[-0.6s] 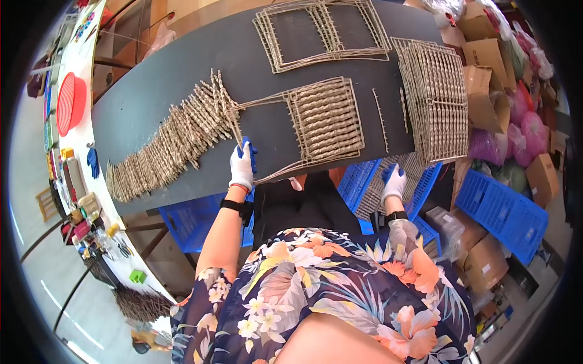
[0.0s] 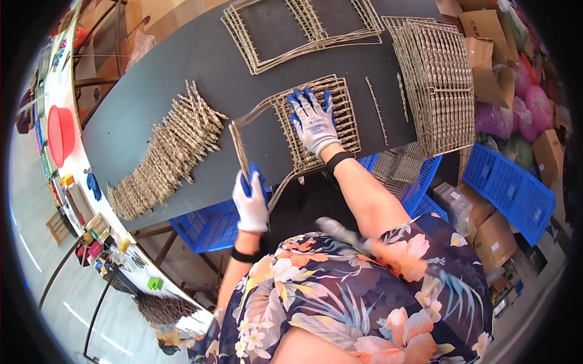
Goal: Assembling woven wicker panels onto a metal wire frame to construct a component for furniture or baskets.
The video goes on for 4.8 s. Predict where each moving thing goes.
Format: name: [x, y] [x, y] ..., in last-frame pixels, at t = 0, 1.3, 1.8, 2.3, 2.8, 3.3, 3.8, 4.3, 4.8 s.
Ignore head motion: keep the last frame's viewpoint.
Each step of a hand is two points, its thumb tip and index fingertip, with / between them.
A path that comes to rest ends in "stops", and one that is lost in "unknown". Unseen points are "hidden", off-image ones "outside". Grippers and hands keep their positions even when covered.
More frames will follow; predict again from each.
half-woven wire frame: [290, 133] [294, 139] [293, 138] [286, 136] [284, 135] [286, 133] [283, 136] [278, 136] [276, 135]
left hand: [252, 170]/[249, 166] [259, 188]/[255, 184] [255, 182]/[251, 178] [236, 173]/[235, 170] [236, 167]/[241, 169] [265, 182]/[264, 181] [240, 177]/[237, 173] [236, 182]/[232, 178] [225, 177]/[214, 176]
right hand: [294, 118]/[291, 96] [306, 127]/[307, 104] [307, 129]/[315, 106] [309, 159]/[305, 136] [309, 163]/[308, 139] [311, 162]/[311, 139] [297, 122]/[294, 107] [282, 117]/[274, 95] [283, 119]/[275, 96]

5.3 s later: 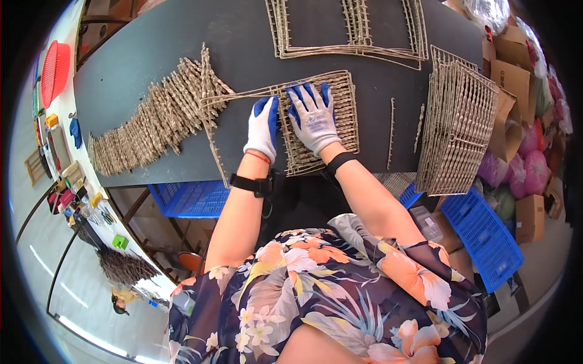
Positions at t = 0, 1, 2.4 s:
left hand: [272, 101]/[274, 98] [272, 103]/[270, 97] [267, 102]/[263, 94]
right hand: [291, 113]/[290, 91] [291, 119]/[290, 103] [287, 114]/[288, 95]

